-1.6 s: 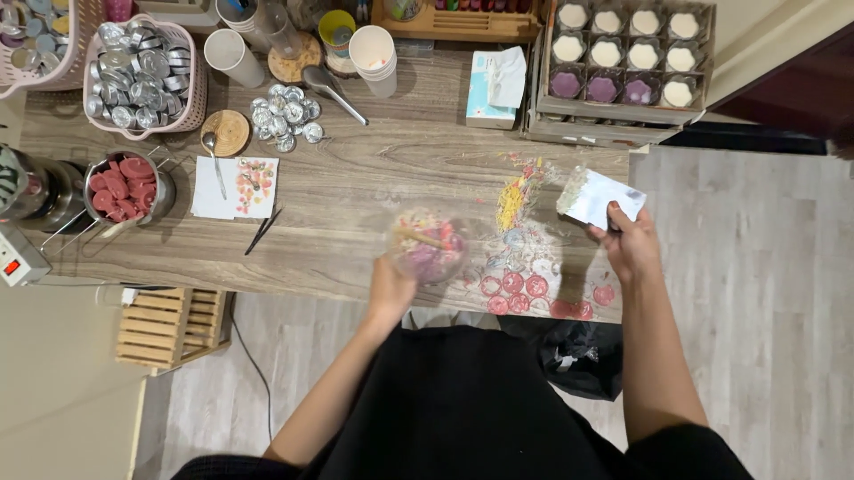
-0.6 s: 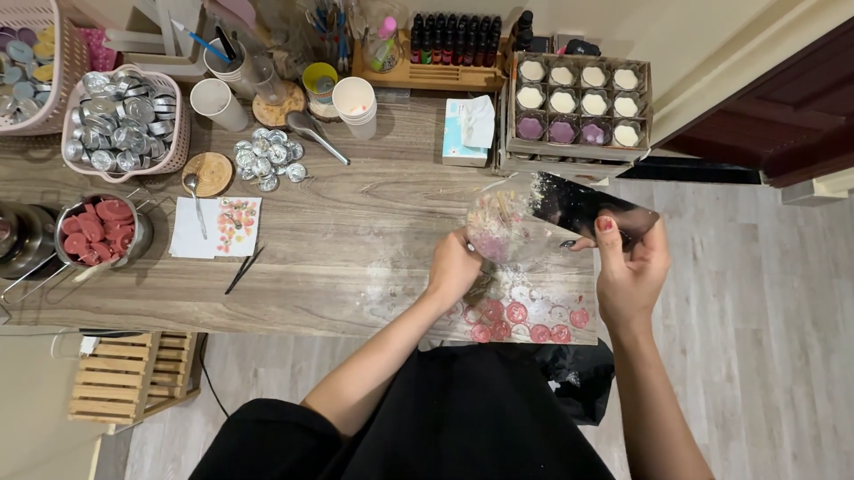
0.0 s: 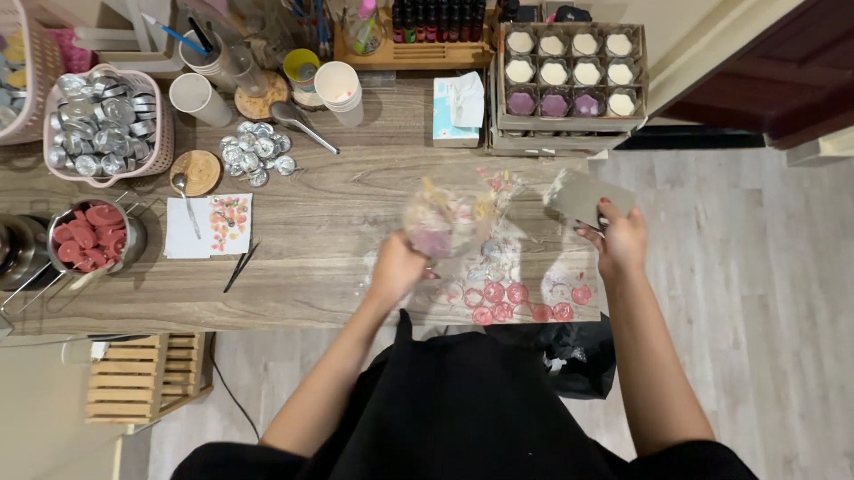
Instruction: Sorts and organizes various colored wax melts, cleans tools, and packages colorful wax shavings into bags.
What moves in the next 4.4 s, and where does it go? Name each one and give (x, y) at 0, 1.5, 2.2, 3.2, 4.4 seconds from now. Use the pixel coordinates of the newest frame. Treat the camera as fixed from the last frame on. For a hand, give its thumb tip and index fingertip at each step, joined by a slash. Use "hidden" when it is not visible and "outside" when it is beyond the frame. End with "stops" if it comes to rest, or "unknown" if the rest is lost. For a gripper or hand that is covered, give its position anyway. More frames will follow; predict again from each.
clear glass cup of wax shavings: (446, 220) (419, 228) (475, 215) (388, 242) (365, 258)
metal scraper: (588, 200) (546, 186) (546, 184) (549, 186) (588, 232)
left hand: (434, 244)/(439, 240) (410, 257)/(415, 254) (454, 247)/(453, 241) (379, 272)/(385, 267) (363, 285)/(369, 287)
right hand: (604, 200)/(607, 194) (559, 186)/(555, 179) (558, 189)/(565, 188) (555, 182)/(558, 176) (596, 226)/(599, 222)

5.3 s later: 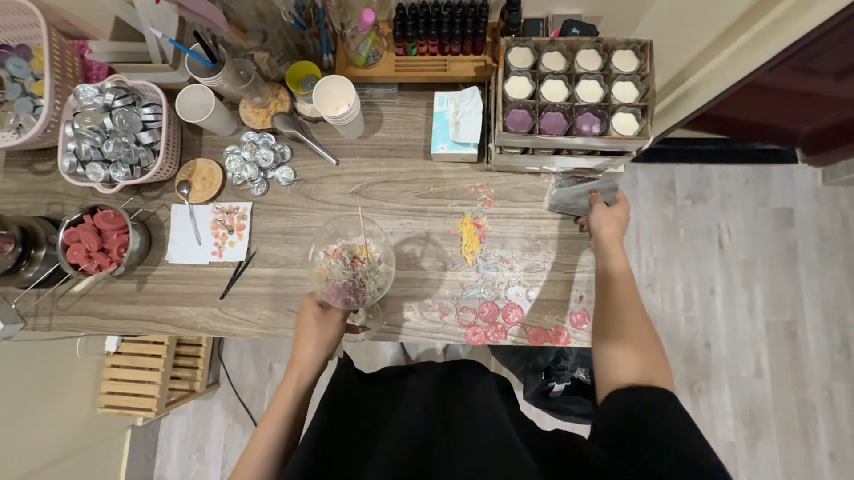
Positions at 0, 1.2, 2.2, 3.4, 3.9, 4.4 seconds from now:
clear glass cup of wax shavings: (352, 263) (347, 262) (341, 263) (428, 242) (453, 236) (410, 230)
metal scraper: (583, 195) (522, 190) (559, 259) (529, 200) (527, 222) (544, 212)
left hand: (352, 295)/(361, 291) (344, 293)/(354, 291) (339, 294)/(348, 292) (410, 269)/(412, 264) (431, 263)/(434, 255) (395, 259)/(401, 253)
right hand: (592, 192)/(596, 191) (531, 182)/(537, 174) (568, 256)/(575, 251) (548, 209)/(546, 200) (543, 235)/(546, 237) (565, 212)/(567, 207)

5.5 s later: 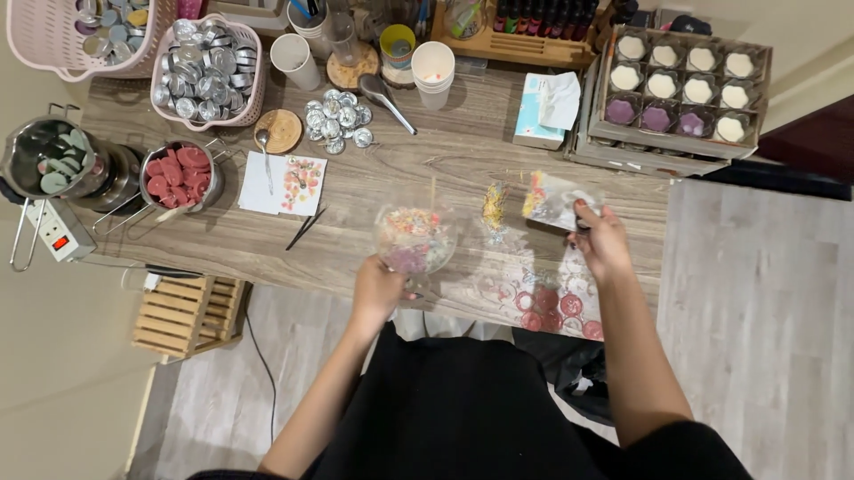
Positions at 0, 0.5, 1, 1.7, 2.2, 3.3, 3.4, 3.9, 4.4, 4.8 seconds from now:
clear glass cup of wax shavings: (416, 236) (497, 219) (498, 220) (411, 238) (364, 237) (343, 232) (329, 226) stops
metal scraper: (562, 203) (596, 185) (624, 181) (514, 186) (530, 188) (504, 244) (547, 238) (493, 237) (479, 209) (531, 195)
pile of yellow wax shavings: (494, 205) hidden hidden (494, 214) (483, 242) (487, 246) (488, 247) (476, 247) (468, 246) (468, 246)
left hand: (407, 265)/(415, 262) (476, 242)/(477, 232) (476, 243)/(477, 235) (400, 270)/(411, 263) (364, 255)/(374, 252) (357, 271)/(346, 257) (344, 283)/(333, 274) (289, 292)/(272, 268) (349, 273)/(270, 237) (241, 294)/(270, 273)
right hand: (578, 205)/(578, 203) (613, 193)/(614, 181) (639, 193)/(637, 190) (532, 192)/(519, 178) (547, 194)/(529, 180) (531, 266)/(519, 242) (561, 251)/(555, 234) (509, 249)/(504, 228) (495, 211)/(491, 198) (549, 201)/(547, 189)

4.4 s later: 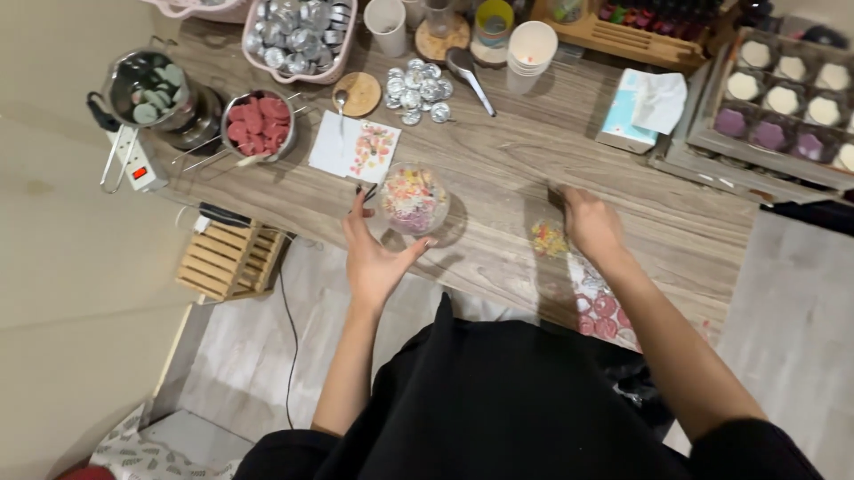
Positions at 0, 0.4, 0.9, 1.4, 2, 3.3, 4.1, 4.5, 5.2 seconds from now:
metal scraper: (556, 196) (617, 187) (577, 202) (526, 204) (521, 195) (585, 197) (575, 208) (612, 194) (555, 193)
white paper tissue: hidden (340, 265) (462, 269) (490, 224) (568, 228) (520, 226) (517, 213) (522, 235) (566, 253)
left hand: (426, 243)/(353, 195) (298, 251)/(327, 234) (435, 234)/(448, 240) (478, 202)/(492, 193) (497, 224)/(501, 222) (513, 220)/(523, 218) (529, 226)/(539, 229) (516, 242)/(527, 233) (555, 245)/(566, 235)
right hand: (574, 200)/(571, 185) (638, 197)/(637, 184) (589, 223)/(583, 220) (535, 244)/(524, 228) (540, 221)/(529, 218) (602, 220)/(585, 215) (592, 224)/(562, 212) (626, 213)/(593, 194) (581, 223)/(566, 216)

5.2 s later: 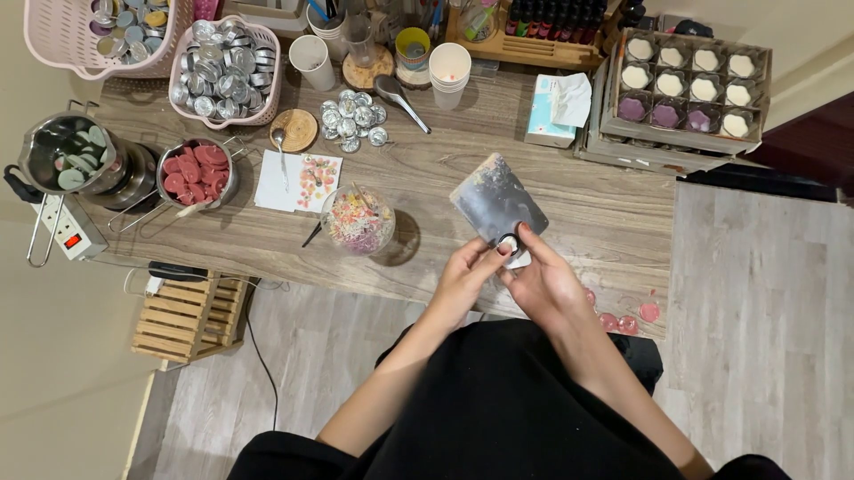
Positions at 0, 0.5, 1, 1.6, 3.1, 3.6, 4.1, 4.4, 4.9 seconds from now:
metal scraper: (498, 204) (481, 197) (472, 191) (498, 206) (648, 69) outside (662, 21) (645, 41) (636, 36)
white paper tissue: (516, 257) (523, 240) (507, 227) (534, 223) (655, 114) (667, 53) (667, 70) (648, 86) (641, 80)
left hand: (505, 251)/(514, 241) (485, 224)/(502, 222) (477, 221)/(490, 232) (507, 234)/(519, 248) unknown
right hand: (524, 228)/(511, 224) (532, 241)/(527, 214) (536, 243)/(518, 230) (525, 226)/(516, 224) (659, 111)/(652, 97) (681, 41)/(674, 33) (679, 57)/(669, 58) (665, 72)/(659, 62) (655, 70)/(648, 65)

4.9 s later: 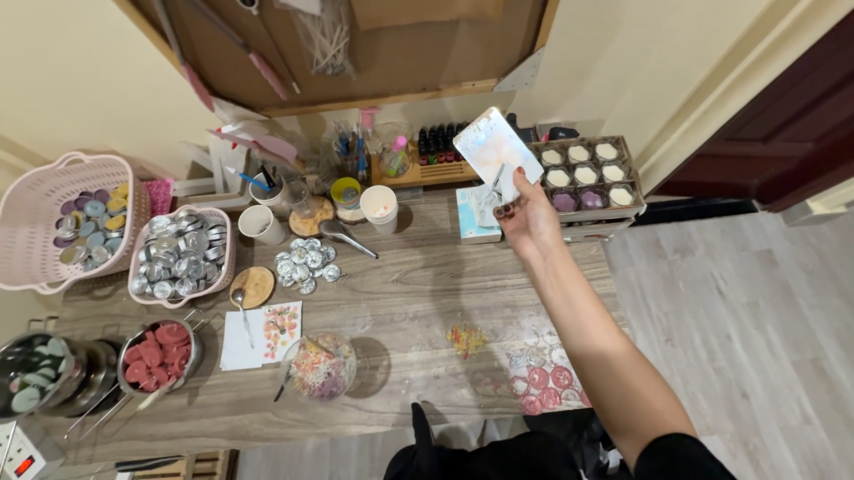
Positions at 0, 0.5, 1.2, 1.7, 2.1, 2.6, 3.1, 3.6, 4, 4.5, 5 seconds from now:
clear glass cup of wax shavings: (320, 367) (320, 367) (342, 351) (338, 352) (330, 346) (322, 432) outside (357, 368) (309, 292) (315, 273) (315, 273)
metal scraper: (496, 155) (489, 198) (546, 319) (528, 313) (606, 335) (542, 325) (508, 322) (514, 343) (505, 352) (513, 357) (511, 356)
white paper tissue: (512, 181) (511, 217) (564, 311) (545, 295) (636, 327) (561, 315) (529, 309) (539, 341) (531, 353) (538, 357) (538, 357)
left hand: (435, 453)/(420, 416) outside (375, 387)/(317, 343) (342, 375)/(346, 359) (307, 337)/(342, 335) (281, 420)/(335, 403) (357, 474)/(408, 451) (310, 363)/(361, 351) (286, 294)/(327, 290) (321, 351)/(346, 359) (431, 288)/(447, 281)
right hand: (518, 174)/(514, 170) (515, 211)/(508, 204) (559, 312)/(564, 306) (541, 303)/(546, 296) (622, 328)/(621, 322) (552, 317)/(550, 314) (521, 310)/(518, 307) (528, 341)/(529, 338) (520, 355)/(522, 349) stops

